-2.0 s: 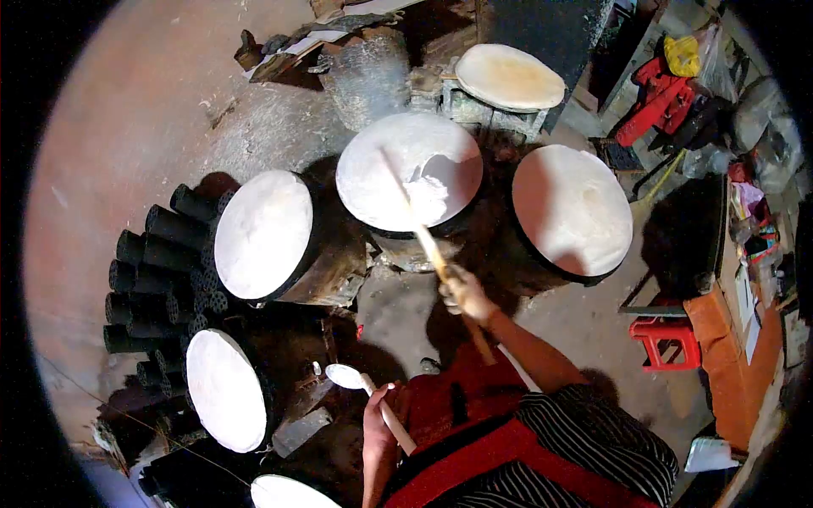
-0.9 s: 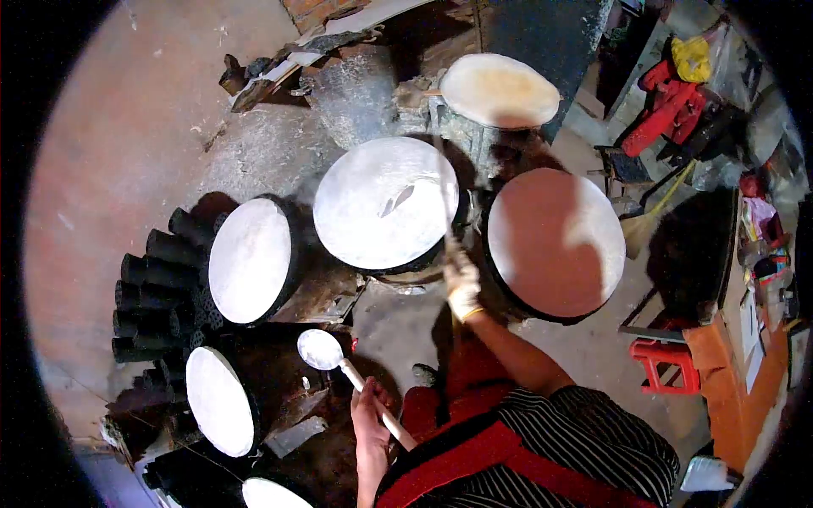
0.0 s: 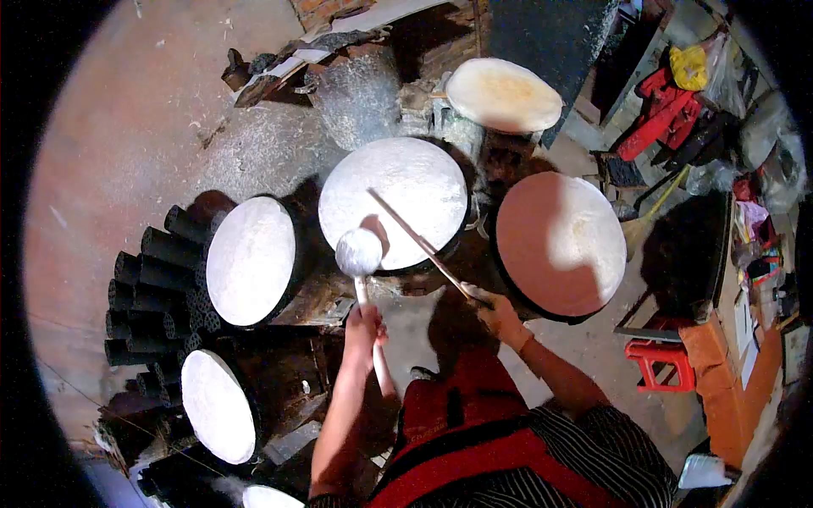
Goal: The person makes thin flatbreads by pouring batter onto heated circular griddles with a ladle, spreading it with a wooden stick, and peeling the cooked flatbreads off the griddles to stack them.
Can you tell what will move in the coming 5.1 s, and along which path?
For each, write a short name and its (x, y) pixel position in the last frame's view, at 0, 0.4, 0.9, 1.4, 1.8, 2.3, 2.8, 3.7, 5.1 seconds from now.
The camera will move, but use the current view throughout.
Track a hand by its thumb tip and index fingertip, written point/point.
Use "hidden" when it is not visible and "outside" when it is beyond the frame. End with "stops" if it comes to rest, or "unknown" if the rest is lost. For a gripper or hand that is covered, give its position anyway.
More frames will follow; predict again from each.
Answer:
metal ladle with white handle: (362, 296) (373, 256) (326, 346) (320, 372) (326, 353) (331, 356) (347, 405) (367, 426) (365, 429)
long flat wooden stick: (447, 273) (431, 281) (466, 268) (447, 138) (433, 135) (422, 127) (339, 447) (368, 458) (370, 461)
left hand: (374, 307)/(375, 312) (377, 269)/(381, 269) (332, 354)/(333, 359) (326, 386)/(332, 380) (331, 368)/(341, 359) (335, 374)/(342, 364) (357, 409)/(364, 408) (376, 430)/(378, 430) (372, 430)/(373, 431)
right hand: (472, 301)/(467, 283) (452, 306)/(448, 296) (458, 311)/(463, 294) (459, 179)/(466, 181) (448, 152)/(446, 149) (447, 147)/(446, 143) (371, 394)/(370, 393) (406, 283)/(410, 275) (346, 290)/(341, 286)

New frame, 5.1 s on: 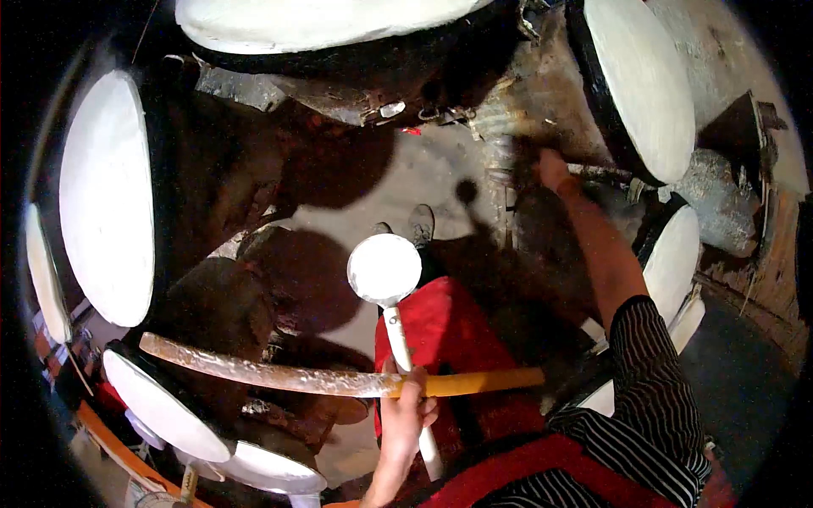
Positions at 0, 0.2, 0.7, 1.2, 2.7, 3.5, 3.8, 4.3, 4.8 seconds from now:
metal ladle with white handle: (398, 343) (399, 344) (493, 421) (506, 470) (694, 403) outside (272, 491) (257, 467) outside
long flat wooden stick: (338, 384) (339, 381) (456, 432) (614, 429) (669, 411) (366, 504) outside (263, 488) outside
thin round flatbread: (597, 400) (597, 400) (597, 400) (597, 400) (675, 342) stops
left hand: (417, 376)/(408, 369) (419, 380)/(411, 370) (498, 440)/(484, 437) (493, 483)/(494, 476) (685, 415)/(682, 425) outside (280, 494)/(268, 490) (263, 466)/(264, 470) outside
right hand: (538, 163)/(540, 151) (531, 168)/(533, 161) (477, 449)/(498, 416) (569, 450)/(600, 446) (663, 398)/(664, 397) (431, 506)/(421, 502) outside (297, 496)/(275, 493) outside

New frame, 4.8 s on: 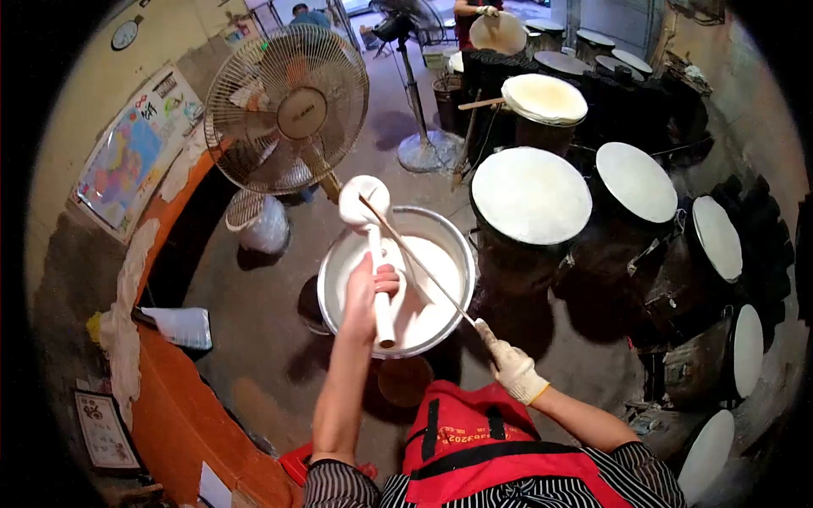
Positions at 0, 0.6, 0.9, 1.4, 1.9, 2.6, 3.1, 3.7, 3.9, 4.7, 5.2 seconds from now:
metal ladle with white handle: (375, 248) (390, 261) (556, 480) outside outside (674, 479) (627, 433) (595, 447) (593, 466) (570, 494) (611, 459)
long flat wooden stick: (438, 284) (498, 303) (576, 494) outside outside outside outside outside outside outside outside
left hand: (368, 252)/(379, 257) (384, 265)/(386, 278) (545, 477)/(543, 476) outside outside (661, 486)/(656, 484) (619, 444)/(619, 441) (587, 458)/(585, 457) (586, 475)/(582, 475) (560, 500)/(554, 503) (595, 467)/(589, 469)
right hand: (493, 363)/(486, 326) (496, 399)/(514, 378) outside outside outside outside outside outside outside outside outside

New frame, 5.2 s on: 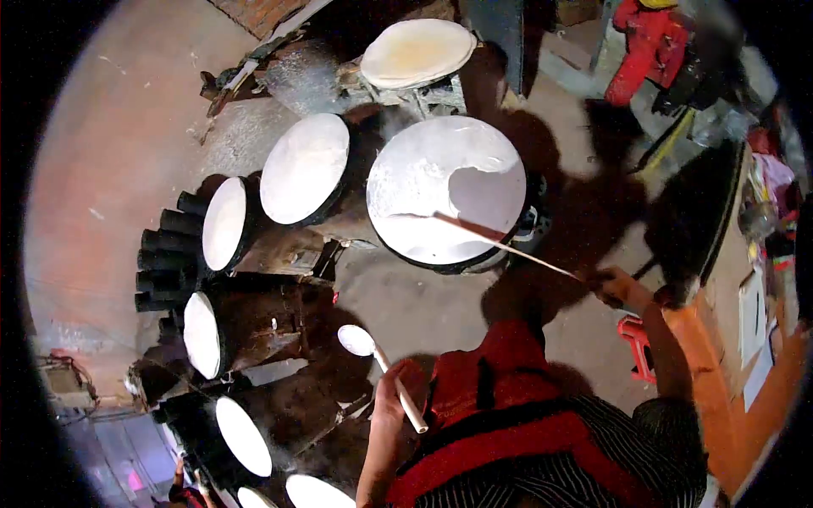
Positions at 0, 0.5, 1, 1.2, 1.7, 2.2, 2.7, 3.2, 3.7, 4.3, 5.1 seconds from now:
metal ladle with white handle: (381, 362) (345, 422) (359, 410) (370, 402) (413, 370) (412, 359) (417, 338) (424, 296) (425, 266) (294, 359) (226, 445)
long flat wooden stick: (533, 259) (383, 253) (459, 276) (442, 292) (495, 252) (510, 212) (511, 237) (515, 256) (495, 248) (408, 287) (205, 387)
left hand: (401, 367)/(408, 366) (364, 423)/(367, 420) (375, 421)/(381, 409) (386, 412)/(392, 400) (438, 375)/(441, 369) (436, 366)/(441, 369) (434, 358)/(435, 356) (434, 309)/(437, 310) (422, 274)/(429, 271) (300, 367)/(304, 364) (229, 449)/(228, 444)
right hand: (587, 281)/(577, 277) (385, 265)/(387, 264) (456, 283)/(452, 284) (450, 303)/(448, 299) (521, 272)/(510, 265) (516, 233)/(515, 219) (519, 265)/(518, 247) (538, 280)/(530, 262) (517, 275)/(513, 267) (440, 331)/(442, 312) (212, 382)/(200, 375)

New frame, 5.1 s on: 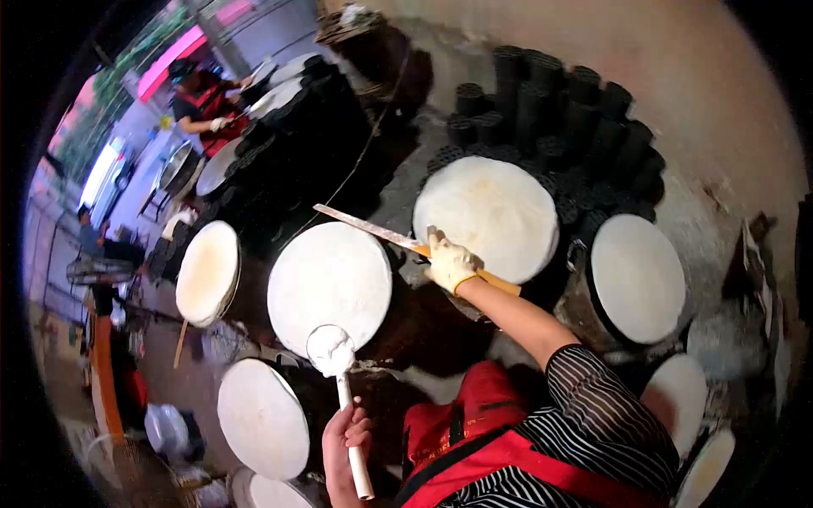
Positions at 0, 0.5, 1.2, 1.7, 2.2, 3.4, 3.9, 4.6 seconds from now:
metal ladle with white handle: (344, 391) (331, 380) (258, 417) (239, 387) (363, 262) (526, 122) (469, 240) (431, 276)
long flat wooden stick: (414, 245) (390, 147) (232, 182) (271, 219) (454, 192) (567, 203) (536, 203) (545, 220)
thin round flatbread: (485, 218) (448, 203) (219, 245) (236, 248) stops
left hand: (341, 407)/(350, 402) (337, 387)/(342, 379) (265, 420)/(267, 413) (246, 393)/(252, 392) (373, 274)/(373, 272) (533, 132)/(532, 136) (469, 246)/(490, 257) (433, 288)/(440, 282)
right hand: (429, 266)/(434, 234) (410, 177)/(408, 177) (221, 189)/(226, 193) (266, 231)/(272, 230) (503, 222)/(494, 222) (571, 217)/(568, 209) (537, 208)/(537, 205) (543, 233)/(544, 221)

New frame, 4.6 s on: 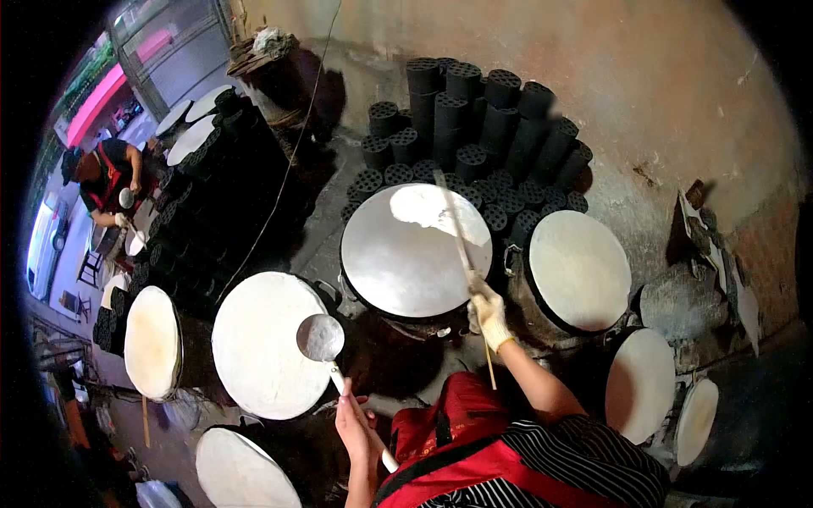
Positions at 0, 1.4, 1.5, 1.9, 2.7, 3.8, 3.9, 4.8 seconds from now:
metal ladle with white handle: (339, 381) (425, 386) (427, 390) (434, 385) (343, 440) (367, 457) (378, 453) (413, 400)
long flat wooden stick: (467, 273) (449, 242) (446, 247) (463, 268) (407, 316) (458, 343) (475, 331) (478, 286)
left hand: (344, 397)/(351, 384) (442, 389)/(446, 388) (447, 394)/(449, 392) (452, 389)/(454, 389) (362, 455)/(363, 459) (386, 472)/(386, 467) (395, 465)/(395, 460) (430, 413)/(432, 410)
right hand: (467, 290)/(467, 275) (477, 248)/(470, 252) (482, 247)/(473, 249) (505, 273)/(489, 271) (429, 366)/(428, 342) (464, 354)/(456, 350) (479, 341)/(468, 341) (481, 297)/(479, 284)

